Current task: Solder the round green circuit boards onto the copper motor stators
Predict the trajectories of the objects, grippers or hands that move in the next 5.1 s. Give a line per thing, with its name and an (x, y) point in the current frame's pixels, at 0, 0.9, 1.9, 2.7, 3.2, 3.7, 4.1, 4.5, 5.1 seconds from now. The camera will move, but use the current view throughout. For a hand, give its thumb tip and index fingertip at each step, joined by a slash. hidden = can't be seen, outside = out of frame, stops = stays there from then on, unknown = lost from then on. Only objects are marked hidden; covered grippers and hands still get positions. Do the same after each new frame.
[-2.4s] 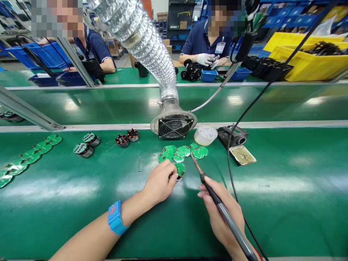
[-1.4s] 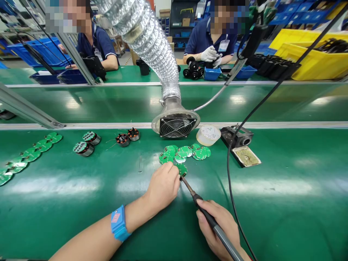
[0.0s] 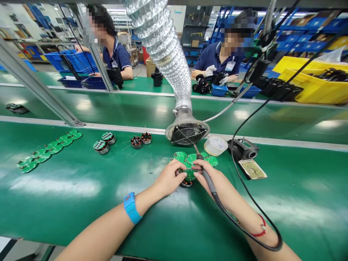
soldering iron: (208, 180) (206, 178) (209, 182) (207, 184) (203, 182) (201, 182) (200, 183) (198, 185) (203, 180)
round green circuit board: (188, 175) (188, 173) (193, 174) (198, 176) (192, 177) (191, 177) stops
left hand: (184, 174)/(186, 172) (189, 186)/(189, 167) (186, 172)/(189, 178) (191, 188)/(194, 169) (189, 186)/(191, 171) (186, 186)/(189, 171) (184, 185)/(189, 171) (188, 182)/(187, 168) (190, 182)/(195, 170)
right hand: (195, 173)/(192, 165) (189, 176)/(190, 165) (193, 174)/(196, 166) (201, 183)/(192, 166) (194, 181)/(188, 167) (192, 181)/(187, 167) (190, 182)/(186, 167) (197, 188)/(186, 167) (197, 180)/(193, 165)

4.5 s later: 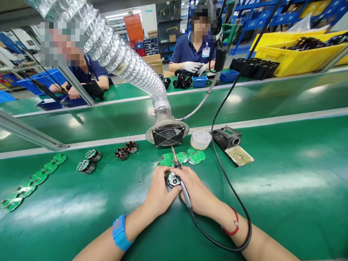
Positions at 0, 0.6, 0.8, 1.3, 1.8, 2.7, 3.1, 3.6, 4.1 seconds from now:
soldering iron: (183, 186) (188, 180) (186, 182) (184, 184) (186, 185) (181, 191) (181, 191) (180, 188) (189, 189)
round green circuit board: (173, 179) (174, 181) (172, 182) (169, 185) (173, 185) (172, 186) (172, 186) (171, 184) (174, 185)
copper motor stator: (172, 185) (173, 186) (171, 187) (169, 189) (173, 190) (172, 192) (171, 190) (167, 186) (173, 191)
left hand: (174, 184)/(171, 171) (176, 184)/(180, 171) (174, 185)/(177, 175) (170, 190)/(176, 182) (169, 180)/(169, 183) (171, 184)/(170, 180) (170, 187)/(170, 184) (170, 184)/(169, 181) (181, 196)/(177, 180)
right hand: (183, 189)/(168, 170) (182, 180)/(176, 166) (180, 180)/(173, 170) (178, 184)/(172, 177) (176, 182)/(174, 169) (172, 195)/(167, 178) (174, 190)/(168, 179) (174, 189)/(166, 177) (182, 188)/(172, 176)

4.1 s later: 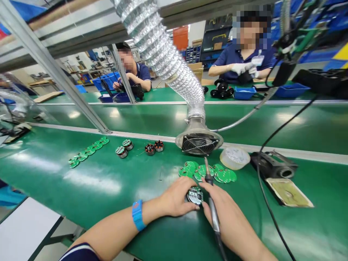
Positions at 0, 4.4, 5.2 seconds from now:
soldering iron: (212, 204) (251, 198) (203, 204)
copper motor stator: (150, 149) (164, 177) (194, 195)
left hand: (201, 209)/(200, 191) (163, 182)/(168, 171) (173, 165)/(174, 170)
right hand: (204, 201)/(195, 184) (232, 198)/(224, 182) (197, 203)/(190, 191)

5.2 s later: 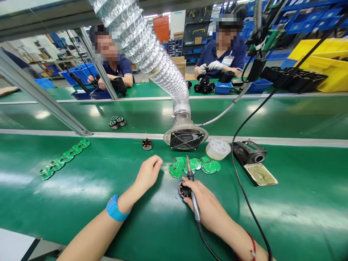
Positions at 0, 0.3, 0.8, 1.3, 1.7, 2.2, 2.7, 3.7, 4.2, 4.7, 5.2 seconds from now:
soldering iron: (194, 197) (206, 190) (211, 191) (208, 195) (201, 192) (197, 190) (196, 192) (195, 193) (199, 190) (196, 192) (225, 190)
round green circuit board: hidden (176, 171) (173, 173) (194, 184) (190, 185) (187, 187) stops
left hand: (163, 163)/(164, 168) (175, 172)/(178, 167) (173, 171)/(173, 170) (197, 181)/(187, 174) (185, 204)/(182, 195) (177, 187)/(180, 193) (175, 176)/(176, 185) (182, 187)/(184, 191) (183, 186)/(184, 189) (180, 182)/(181, 187) (179, 183)/(179, 186)
right hand: (188, 197)/(181, 187) (193, 189)/(191, 173) (198, 188)/(196, 174) (190, 192)/(194, 176) (197, 193)/(187, 177) (195, 196)/(183, 178) (190, 193)/(180, 180) (191, 194)/(180, 177) (189, 184)/(187, 173) (189, 183)/(182, 178) (208, 182)/(203, 175)

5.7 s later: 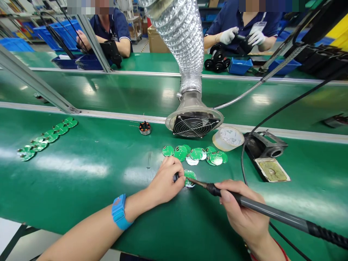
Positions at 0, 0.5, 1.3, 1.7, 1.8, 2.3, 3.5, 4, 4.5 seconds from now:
soldering iron: (247, 203) (242, 208) (242, 210) (242, 206) (232, 198) (197, 191) (216, 219) (218, 221) (225, 221)
copper motor stator: (189, 185) (188, 186) (188, 186) (189, 186) (189, 186) hidden (183, 188) stops
left hand: (181, 176)/(181, 180) (181, 176)/(181, 179) (182, 174)/(182, 180) (182, 174)/(181, 180) (182, 174)/(181, 180) (177, 175)/(176, 180) (180, 179)/(175, 183) stops
right hand: (220, 188)/(214, 189) (217, 191)/(212, 194) (217, 191)/(211, 195) (219, 191)/(212, 184) (213, 186)/(208, 171) (187, 184)/(180, 168) (204, 209)/(197, 202) (207, 212)/(200, 205) (212, 210)/(202, 202)

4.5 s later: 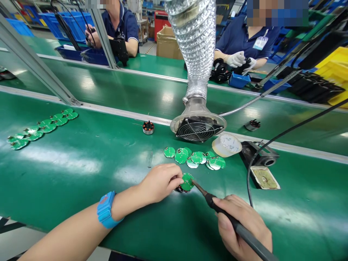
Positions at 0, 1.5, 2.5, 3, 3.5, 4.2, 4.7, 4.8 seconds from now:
soldering iron: (231, 220) (202, 195) (223, 248) (213, 242) (223, 228) (197, 196) (204, 203) (204, 203)
left hand: (180, 178)/(178, 184) (181, 180)/(180, 184) (178, 181)/(179, 185) (178, 180)/(179, 185) (179, 180)/(179, 185) (173, 179)/(174, 187) (180, 184)/(181, 189) (180, 186)/(182, 190)
right hand: (218, 210)/(209, 202) (195, 182)/(190, 175) (205, 227)/(208, 225) (198, 218)/(198, 217) (203, 204)/(202, 188) (188, 189)/(187, 169) (193, 188)/(192, 178) (194, 188)/(191, 179)

